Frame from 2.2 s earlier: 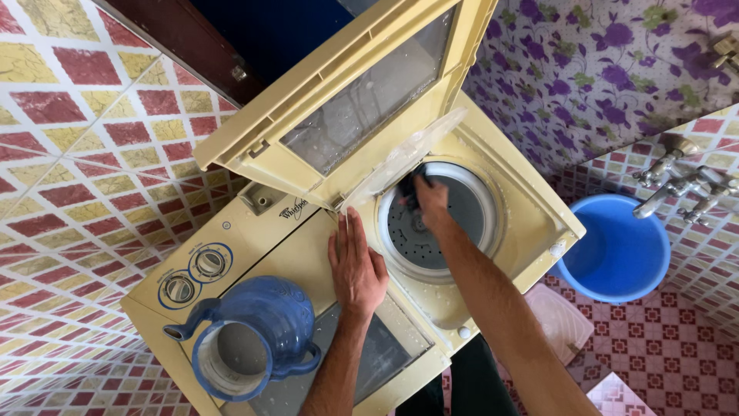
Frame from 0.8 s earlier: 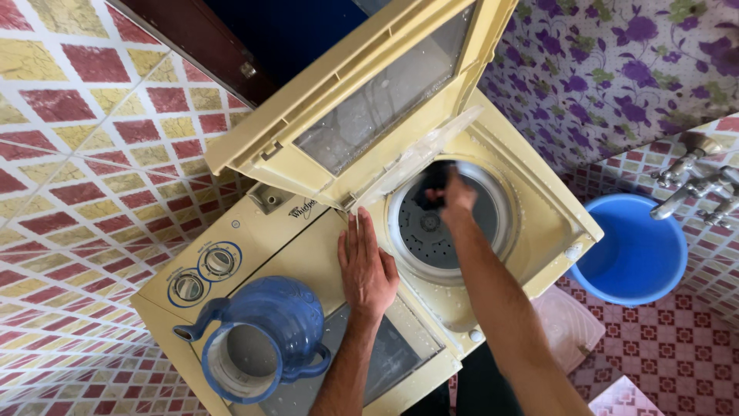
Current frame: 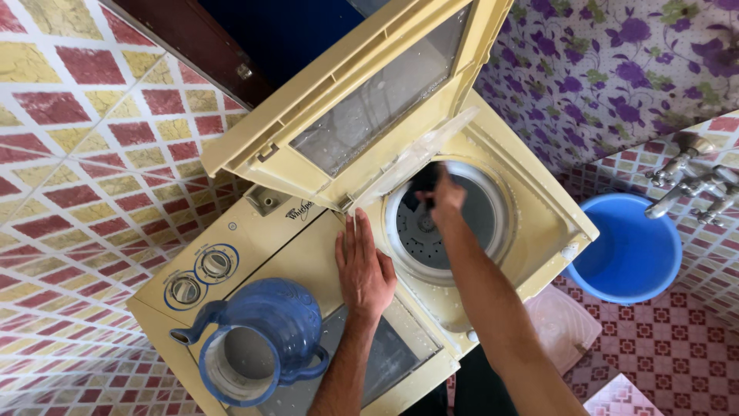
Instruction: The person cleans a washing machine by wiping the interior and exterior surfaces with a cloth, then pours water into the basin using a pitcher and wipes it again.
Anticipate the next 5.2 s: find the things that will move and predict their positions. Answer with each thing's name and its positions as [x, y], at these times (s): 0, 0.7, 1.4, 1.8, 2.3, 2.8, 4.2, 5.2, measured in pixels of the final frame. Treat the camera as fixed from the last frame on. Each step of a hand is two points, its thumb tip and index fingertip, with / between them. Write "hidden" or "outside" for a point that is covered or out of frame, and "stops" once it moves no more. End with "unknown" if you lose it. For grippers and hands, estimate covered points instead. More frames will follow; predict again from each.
black cloth: [425, 183] [442, 179] [453, 183] [453, 183] [449, 181] [431, 181] [442, 259] [417, 233]
right hand: [444, 164]/[435, 181] [460, 165]/[448, 177] [487, 170]/[464, 182] [477, 168]/[460, 184] [484, 165]/[463, 176] [457, 162]/[442, 181] [443, 247]/[449, 246] [422, 233]/[418, 224]

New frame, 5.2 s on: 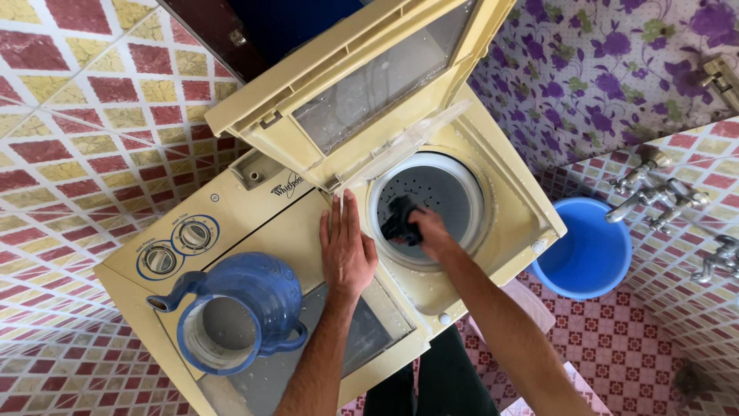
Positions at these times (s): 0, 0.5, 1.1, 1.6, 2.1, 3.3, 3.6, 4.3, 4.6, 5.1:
black cloth: [400, 220] [402, 180] [385, 201] [385, 218] [430, 257] [380, 211] [387, 227] [488, 234] [490, 275] [481, 186]
translucent round inner lid: [404, 146] [404, 146] [404, 146] [404, 146] [404, 146] [404, 146] [404, 146] [404, 146] [434, 184] [451, 214]
left hand: [361, 232]/[348, 193] [362, 235]/[349, 195] [364, 232]/[349, 193] [364, 233]/[350, 193] [365, 234]/[351, 194] [363, 233]/[349, 193] [365, 233]/[352, 194] [381, 234]/[340, 206] [388, 242]/[376, 220] [404, 278]/[400, 258]
right hand: [404, 219]/[401, 211] [398, 179]/[402, 169] [382, 198]/[392, 194] [384, 211]/[387, 201] [430, 261]/[423, 258] [371, 207]/[374, 200] [377, 222]/[376, 215] [520, 266]/[492, 243] [515, 271]/[505, 251] [500, 206]/[492, 179]

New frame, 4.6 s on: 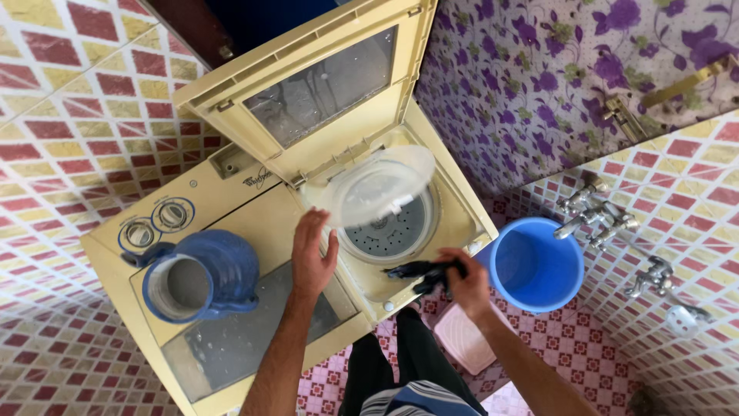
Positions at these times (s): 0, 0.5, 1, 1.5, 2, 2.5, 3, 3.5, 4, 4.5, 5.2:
black cloth: [427, 274] [427, 196] [402, 248] [472, 227] [533, 207] [390, 216] [323, 229] [344, 151] [188, 290] [200, 256] [160, 267]
blue plastic pitcher: [201, 275] [201, 275] [201, 275] [201, 275] [201, 275] [201, 275] [201, 275] [177, 272] [199, 254] [182, 260] [192, 256]
yellow washer lid with window: [320, 90] [320, 90] [320, 90] [339, 109] [395, 215] [384, 209] stops
translucent round inner lid: [379, 187] [386, 209] [386, 209] [386, 209] hidden hidden hidden hidden hidden hidden hidden
left hand: [330, 232]/[319, 210] [346, 268]/[343, 250] [318, 242]/[288, 219] [258, 172]/[222, 151] [347, 318]/[357, 290] [366, 321]/[367, 296] [292, 317]/[279, 312] [180, 296]/[212, 292] [186, 292]/[214, 292] [184, 295]/[209, 292] [184, 293]/[207, 291]
right hand: [449, 271]/[441, 253] [443, 214]/[437, 190] [414, 269]/[391, 257] [485, 213]/[483, 214] [544, 200]/[546, 185] [403, 255]/[389, 236] [329, 274]/[315, 243] [358, 166]/[357, 165] [192, 287]/[181, 278] [209, 278]/[219, 267] [168, 286]/[150, 255]

